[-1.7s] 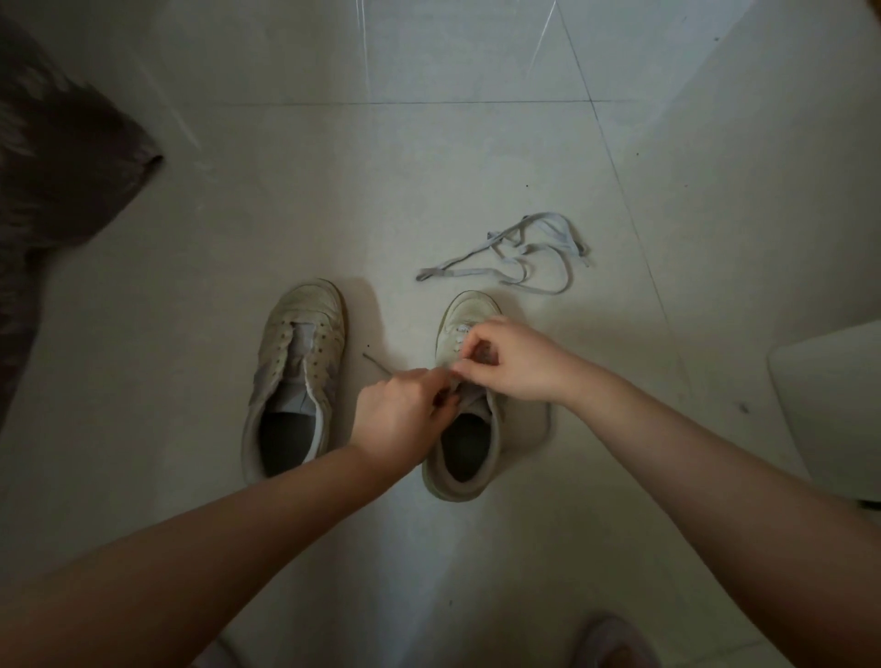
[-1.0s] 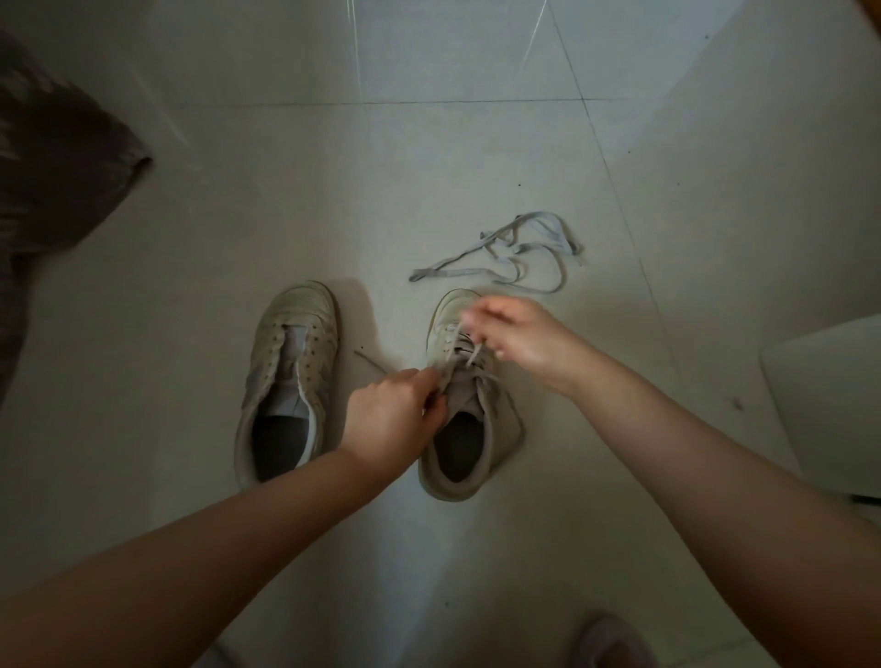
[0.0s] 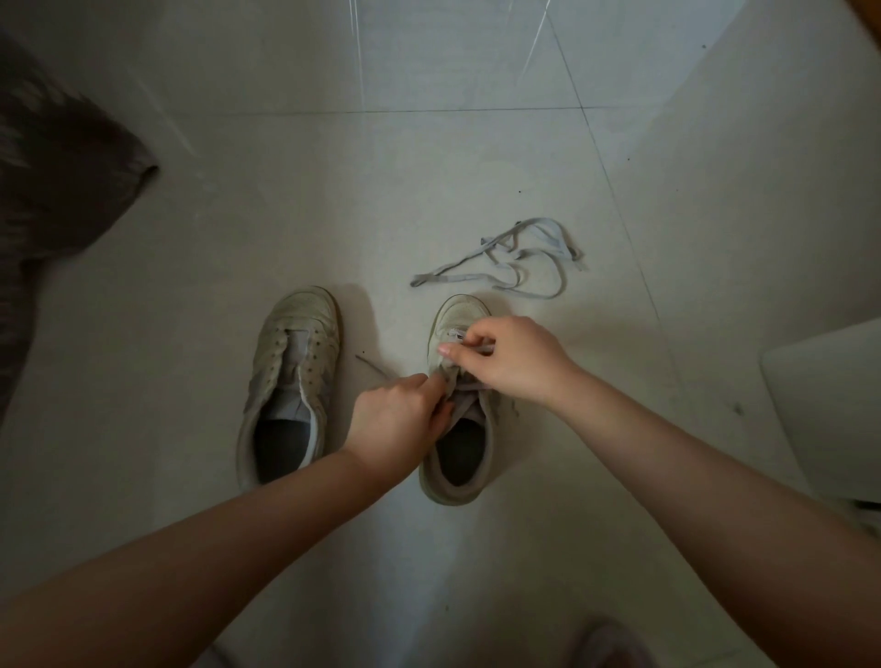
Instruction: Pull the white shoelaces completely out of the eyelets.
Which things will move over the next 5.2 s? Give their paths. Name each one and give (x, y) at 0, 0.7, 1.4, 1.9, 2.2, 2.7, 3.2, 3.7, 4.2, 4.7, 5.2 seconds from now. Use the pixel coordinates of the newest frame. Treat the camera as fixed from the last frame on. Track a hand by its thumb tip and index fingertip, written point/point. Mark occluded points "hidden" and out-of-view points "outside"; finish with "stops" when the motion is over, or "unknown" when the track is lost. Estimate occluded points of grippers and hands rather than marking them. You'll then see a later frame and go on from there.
white shoelace: (461, 372) (451, 389) (480, 343) (479, 363) (487, 363) (484, 370) (491, 373) (494, 368) (487, 367) (470, 367) (451, 368)
left hand: (447, 399)/(432, 402) (450, 398)/(439, 396) (453, 398)/(438, 410) (465, 402)/(464, 389) (499, 411)/(476, 406) (484, 411)/(470, 420) (485, 413)/(471, 420) (486, 405)/(472, 386) (458, 392)/(461, 379) (439, 406)/(440, 392) (441, 415)/(441, 387)
right hand: (438, 341)/(469, 355) (452, 372)/(430, 368) (495, 254)/(485, 257) (490, 397)/(493, 393) (488, 395)/(489, 395) (488, 404)/(490, 398) (488, 402)/(493, 411) (495, 390)/(501, 404) (492, 387)/(499, 401) (536, 366)/(557, 381) (466, 391)/(473, 391)

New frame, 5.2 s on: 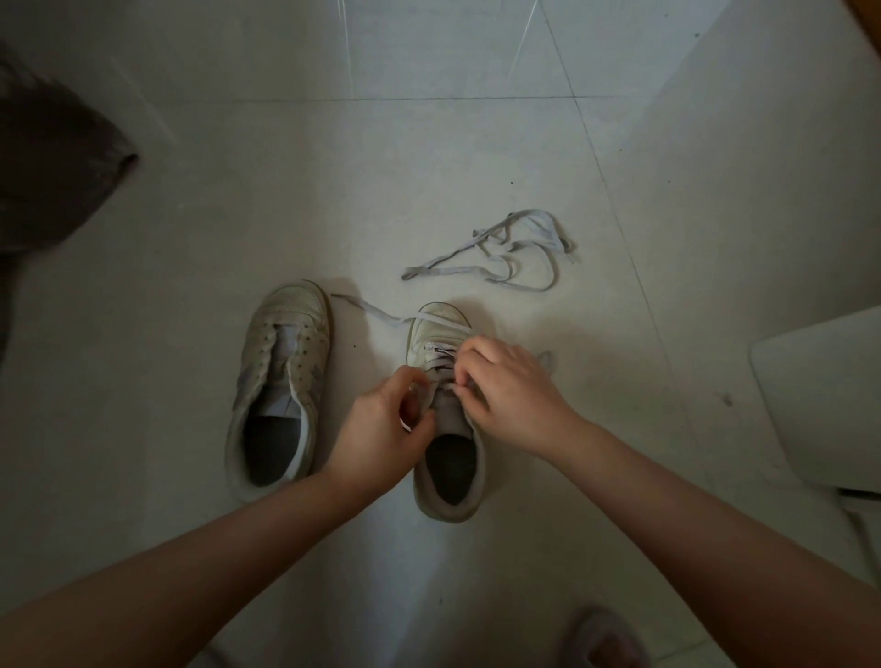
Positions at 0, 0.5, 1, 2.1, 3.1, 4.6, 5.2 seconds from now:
white shoelace: (442, 364) (455, 372) (463, 377) (454, 374) (438, 377) (463, 381) (481, 379)
left hand: (433, 410)/(432, 383) (440, 418)/(452, 398) (438, 434)/(436, 421) (436, 406)/(427, 395) (419, 410)/(416, 386) (445, 418)/(438, 369) (446, 420)/(443, 379)
right hand: (458, 386)/(465, 386) (478, 378)/(470, 362) (487, 422)/(532, 418) (475, 377)/(471, 376) (447, 388)/(444, 377) (468, 382)/(470, 386) (491, 367)/(484, 380)

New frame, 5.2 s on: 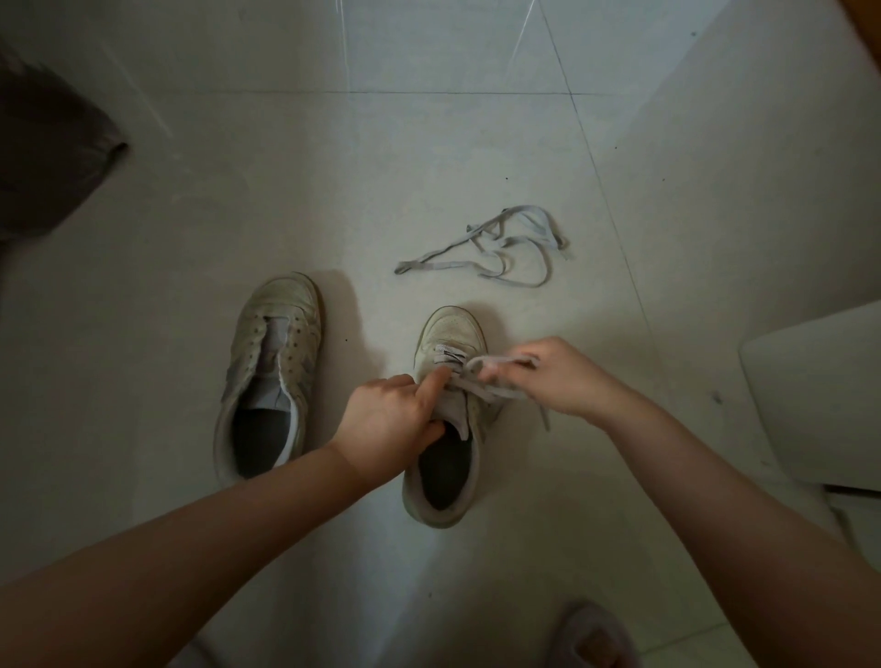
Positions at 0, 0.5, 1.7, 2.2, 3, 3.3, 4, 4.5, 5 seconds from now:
white shoelace: (475, 373) (488, 364) (464, 374) (457, 372) (459, 383) (454, 378) (446, 384) (459, 387) (454, 374)
left hand: (439, 414)/(437, 373) (426, 435)/(440, 388) (446, 384)/(442, 363) (441, 390)/(447, 382) (437, 410)/(449, 401) (458, 409)/(448, 395) (463, 404)/(450, 372) (461, 412)/(444, 378) (464, 412)/(447, 375)
right hand: (484, 362)/(478, 375) (558, 292)/(559, 283) (477, 352)/(484, 344) (450, 394)/(463, 385) (451, 404)/(454, 384) (460, 393)/(460, 389) (434, 399)/(439, 406) (449, 361)/(444, 372) (456, 343)/(450, 348)

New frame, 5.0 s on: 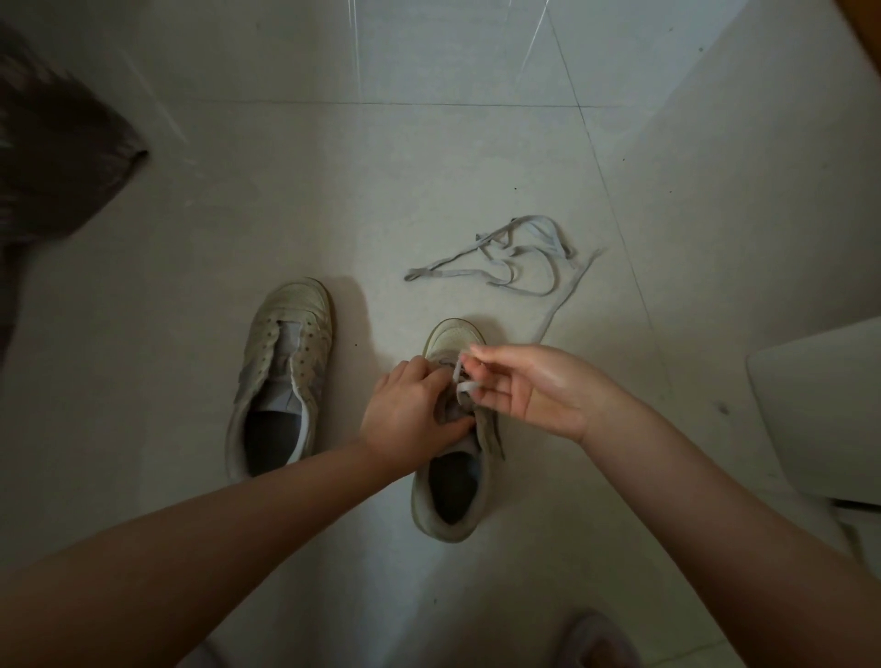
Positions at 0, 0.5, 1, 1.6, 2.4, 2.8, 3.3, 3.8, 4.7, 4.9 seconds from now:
white shoelace: (463, 379) (455, 380) (429, 392) (429, 398) (443, 389) (444, 401) (454, 380) (460, 379) (438, 395) (460, 367)
left hand: (470, 417)/(454, 380) (450, 351)/(449, 388) (385, 323)/(386, 355) (373, 389)/(387, 380) (435, 449)/(402, 462) (449, 428)/(423, 413) (444, 404)/(420, 417) stops
right hand: (465, 348)/(458, 353) (465, 412)/(450, 397) (453, 406)/(450, 395) (460, 409)/(456, 398) (445, 392)/(441, 384) (448, 387)/(444, 378) (450, 370)/(454, 382) (472, 346)/(473, 377) (452, 384)/(442, 390) (493, 345)/(478, 336)

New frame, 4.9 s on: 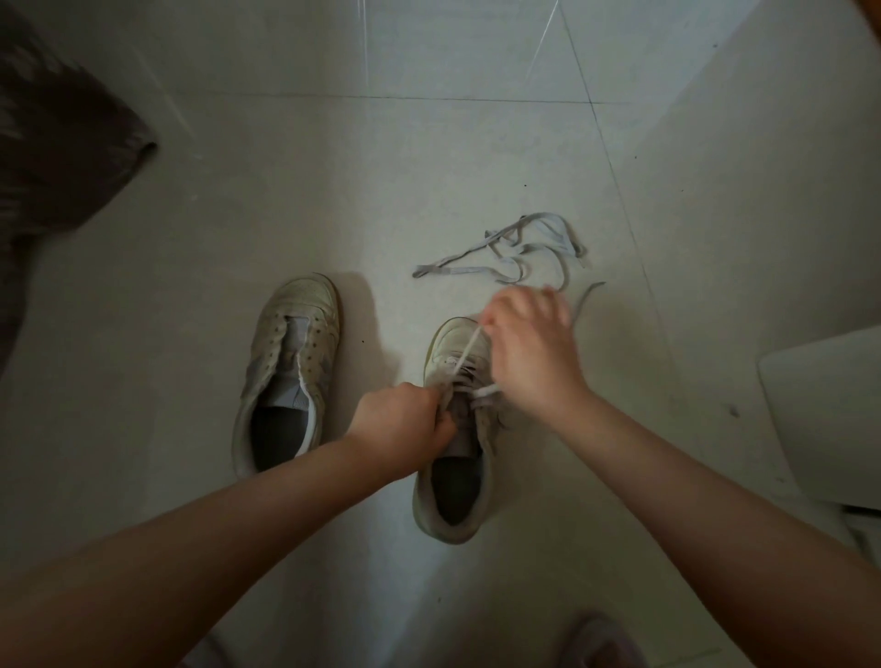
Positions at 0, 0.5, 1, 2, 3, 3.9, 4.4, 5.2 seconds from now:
white shoelace: (468, 366) (464, 376) (451, 384) (477, 368) (461, 370) (476, 370) (477, 376) (484, 365)
left hand: (454, 402)/(429, 411) (455, 402)/(429, 412) (455, 407)/(429, 410) (479, 384)/(471, 391) (478, 423)/(465, 434) (480, 429)/(465, 438) (481, 434)/(465, 441) (475, 431)/(463, 432)
right hand: (502, 344)/(486, 335) (487, 363)/(468, 359) (468, 380)/(459, 382) (481, 358)/(488, 344) (476, 372)/(479, 369) (474, 391)/(502, 406) (511, 378)/(520, 375) (540, 336)/(539, 340)

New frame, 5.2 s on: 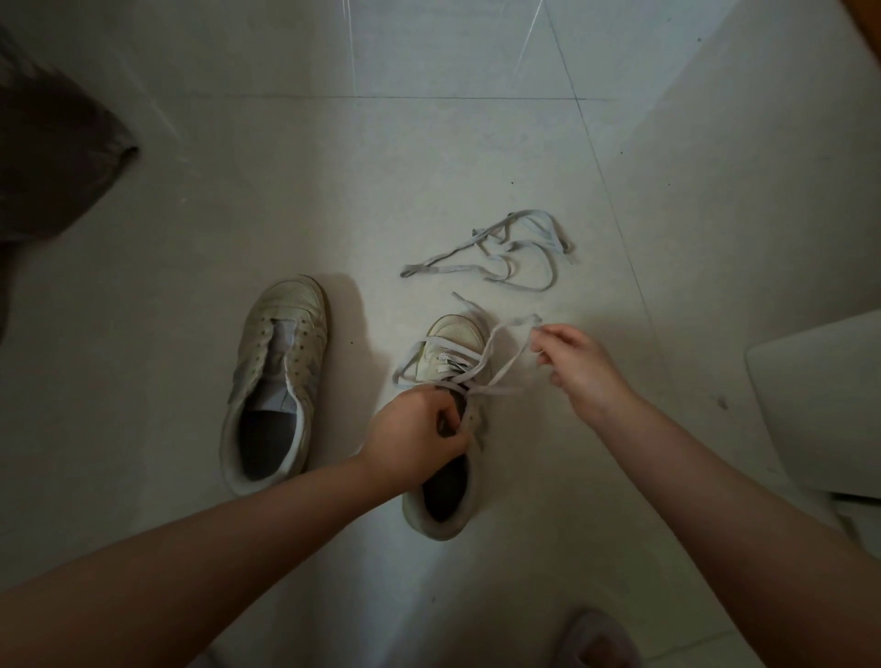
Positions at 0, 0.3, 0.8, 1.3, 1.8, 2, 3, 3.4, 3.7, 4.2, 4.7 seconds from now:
white shoelace: (475, 364) (466, 366) (475, 365) (465, 361) (479, 361) (480, 359) (441, 369) (441, 367) (433, 372) (466, 365) (479, 354)
left hand: (466, 430)/(454, 431) (472, 429)/(456, 430) (465, 430)/(454, 432) (469, 429)/(455, 431) (469, 431)/(454, 433) (470, 432)/(455, 431) (450, 393)/(416, 407) (455, 390)/(417, 403) (463, 389)/(421, 397) (462, 389)/(425, 396) (456, 394)/(420, 407)
right hand: (530, 334)/(529, 337) (479, 379)/(489, 391) (553, 331)/(555, 346) (492, 391)/(522, 395) (522, 337)/(520, 353) (551, 314)/(555, 329) (448, 360)/(444, 366) (441, 373)/(456, 366) (446, 370)/(441, 371) (491, 357)/(468, 336) (510, 319)/(507, 307)

